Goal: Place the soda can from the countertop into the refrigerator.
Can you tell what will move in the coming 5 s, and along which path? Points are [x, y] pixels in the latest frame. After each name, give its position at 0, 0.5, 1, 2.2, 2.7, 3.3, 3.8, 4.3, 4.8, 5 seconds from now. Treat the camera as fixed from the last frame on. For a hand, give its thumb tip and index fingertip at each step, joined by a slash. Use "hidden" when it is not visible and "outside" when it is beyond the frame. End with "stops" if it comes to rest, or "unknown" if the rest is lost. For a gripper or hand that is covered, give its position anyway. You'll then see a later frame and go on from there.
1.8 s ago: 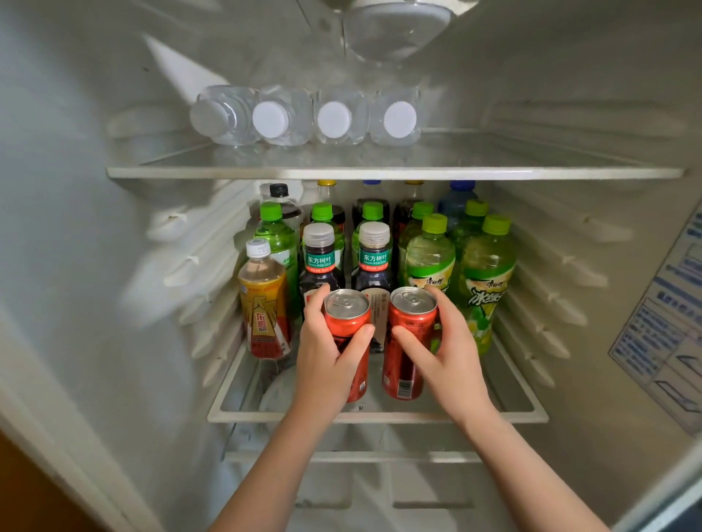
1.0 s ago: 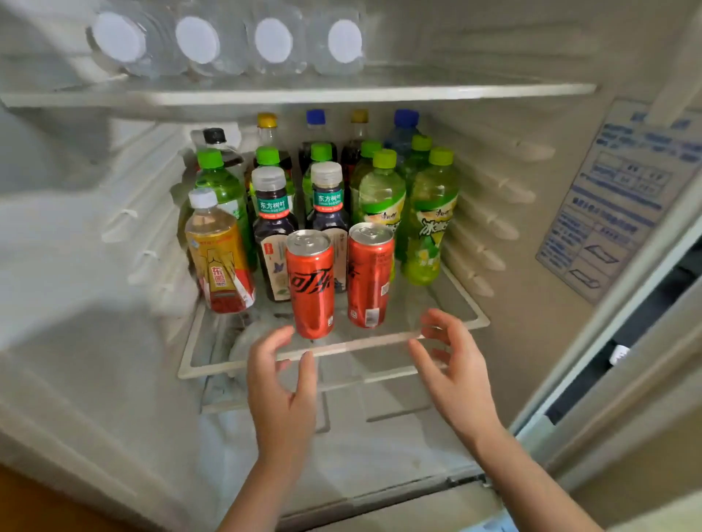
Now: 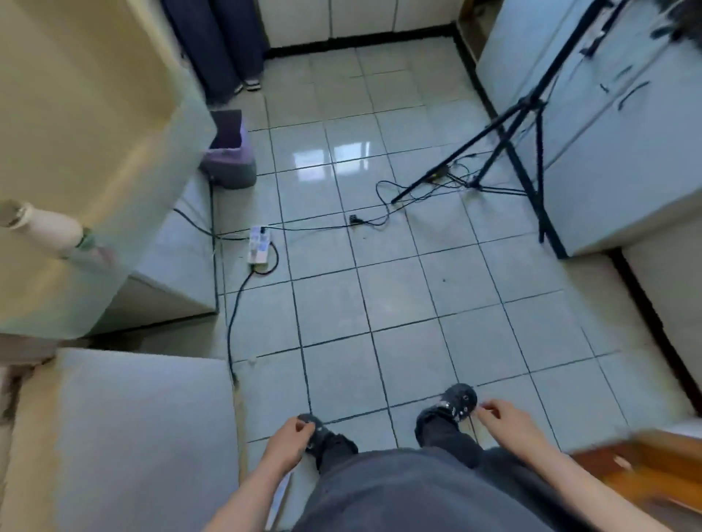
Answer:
red cola can: hidden outside outside outside outside outside outside outside [660, 420] [625, 495]
blue Pepsi can: hidden outside outside outside outside outside outside outside [685, 289] [605, 352]
left hand: [313, 421]/[307, 437] [551, 335]/[535, 336] [632, 269]/[632, 266] outside outside outside outside outside [675, 414]/[629, 420] [625, 503]/[592, 520]
right hand: [476, 412]/[475, 411] outside/[701, 427] outside outside outside outside outside outside outside/[686, 262] [629, 374]/[602, 337]

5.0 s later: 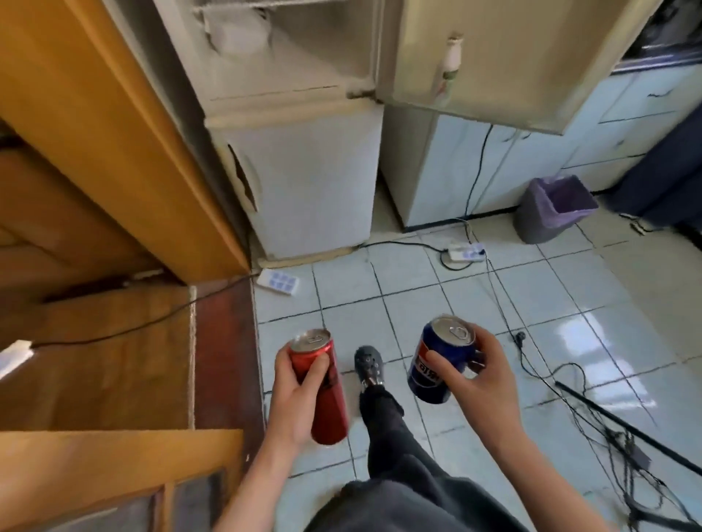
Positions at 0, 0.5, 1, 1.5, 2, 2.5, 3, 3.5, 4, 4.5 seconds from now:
red cola can: [320, 386] [281, 198] [258, 88] outside outside outside outside hidden hidden hidden
blue Pepsi can: [441, 360] [357, 167] [315, 75] outside outside outside outside outside hidden hidden
left hand: [323, 356]/[310, 337] [279, 173]/[267, 173] [260, 66]/[248, 70] outside outside outside outside [344, 86]/[349, 78] [338, 205]/[333, 193] [409, 329]/[405, 328]
right hand: [426, 361]/[456, 330] [346, 160]/[362, 139] [303, 71]/[315, 44] outside outside outside outside [375, 92]/[374, 79] [349, 286]/[352, 289] [363, 457]/[362, 462]

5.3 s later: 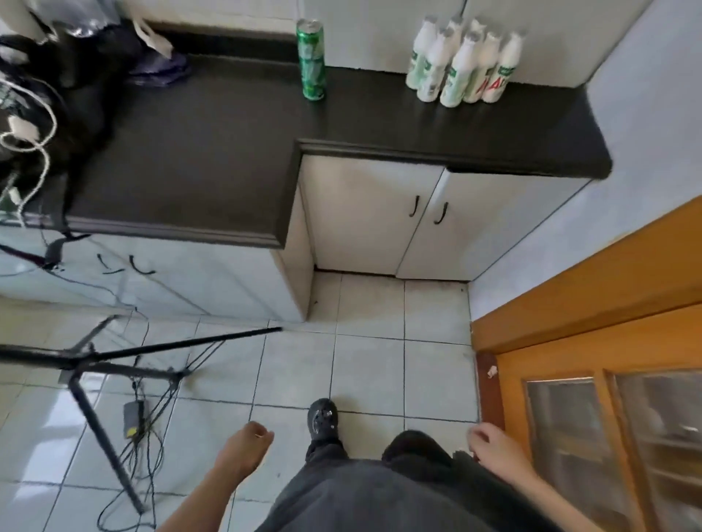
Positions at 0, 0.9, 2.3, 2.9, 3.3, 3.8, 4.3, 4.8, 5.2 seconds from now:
green Sprite can: [311, 60] [311, 60] [337, 78] [336, 164] [344, 360] outside outside hidden hidden
small white AD milk bottle: [460, 70] [460, 70] [450, 71] [379, 110] [329, 235] outside outside hidden hidden
left hand: [270, 432]/[265, 438] [379, 146]/[384, 141] [339, 55]/[319, 39] [341, 140]/[311, 132] [332, 342]/[303, 372] outside outside unknown
right hand: [467, 435]/[462, 439] [478, 115]/[475, 108] [455, 39]/[462, 46] [380, 84]/[373, 86] [320, 225]/[308, 216] outside outside unknown

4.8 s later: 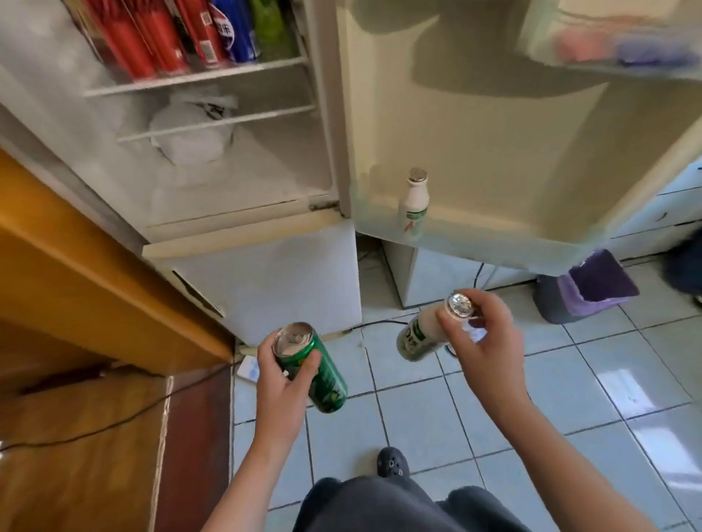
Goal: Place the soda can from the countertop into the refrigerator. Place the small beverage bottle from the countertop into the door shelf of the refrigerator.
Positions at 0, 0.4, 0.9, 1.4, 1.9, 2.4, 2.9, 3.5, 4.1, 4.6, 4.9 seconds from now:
green Sprite can: [310, 367] [300, 281] [309, 208] [308, 218] [282, 198] [259, 22] outside outside outside hidden hidden
small white AD milk bottle: [433, 327] [430, 216] [460, 171] [442, 201] [441, 194] [441, 194] [441, 194] [441, 194] [441, 194] [441, 194] hidden
left hand: [315, 355]/[291, 330] [304, 269]/[287, 250] [311, 196]/[296, 177] [310, 208]/[295, 186] [284, 187]/[267, 165] outside outside outside [330, 196]/[336, 187] [349, 428]/[342, 426] outside
right hand: [439, 314]/[451, 301] [450, 200]/[462, 192] [470, 151]/[486, 144] [442, 192]/[454, 180] [422, 132]/[433, 125] [338, 56]/[359, 44] [341, 56]/[361, 51] [343, 56]/[357, 48] [383, 216]/[389, 202] outside outside

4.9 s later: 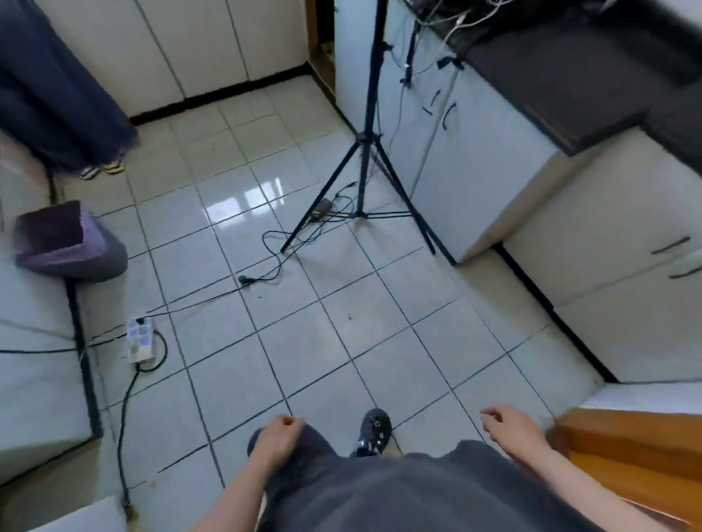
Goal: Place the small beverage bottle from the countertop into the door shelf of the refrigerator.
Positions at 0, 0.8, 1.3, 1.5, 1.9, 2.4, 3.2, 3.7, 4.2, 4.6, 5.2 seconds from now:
small white AD milk bottle: hidden outside outside outside outside outside outside [679, 196] [529, 299] [398, 501] outside
small white AD milk bottle: hidden outside outside outside outside outside outside outside [572, 209] [394, 326] outside
left hand: [300, 424]/[299, 443] [535, 234]/[520, 239] outside outside outside outside outside [697, 168]/[689, 154] [536, 282]/[527, 268] [390, 507]/[373, 528] outside
right hand: [483, 418]/[477, 421] [671, 367]/[661, 368] outside outside outside outside outside outside [586, 172]/[566, 187] [378, 307]/[380, 307] outside

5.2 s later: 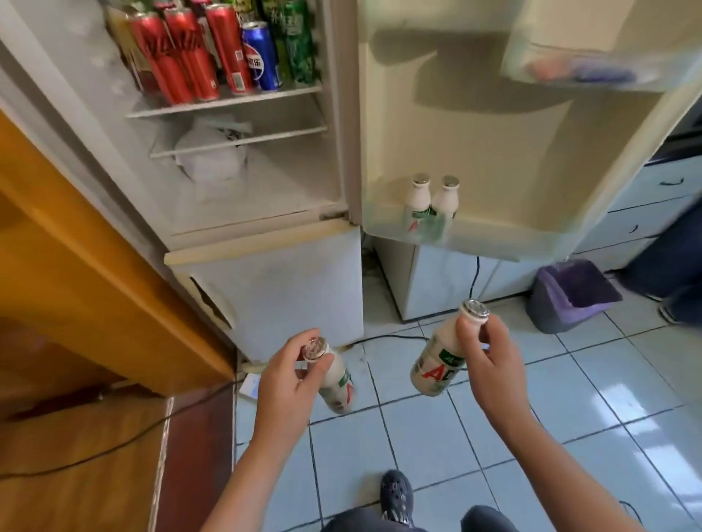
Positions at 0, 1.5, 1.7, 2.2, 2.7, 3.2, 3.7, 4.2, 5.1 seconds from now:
small white AD milk bottle: [330, 375] [390, 187] [391, 188] [391, 188] hidden hidden hidden hidden hidden
small white AD milk bottle: [449, 349] [481, 203] [480, 202] [480, 202] hidden hidden hidden hidden hidden
left hand: [326, 355]/[322, 334] [400, 185]/[397, 164] [393, 172]/[390, 158] [459, 327]/[463, 326] [491, 497]/[486, 492] outside unknown
right hand: [463, 318]/[458, 332] [476, 196]/[489, 198] [478, 207]/[502, 197] [530, 423]/[541, 419] outside outside unknown

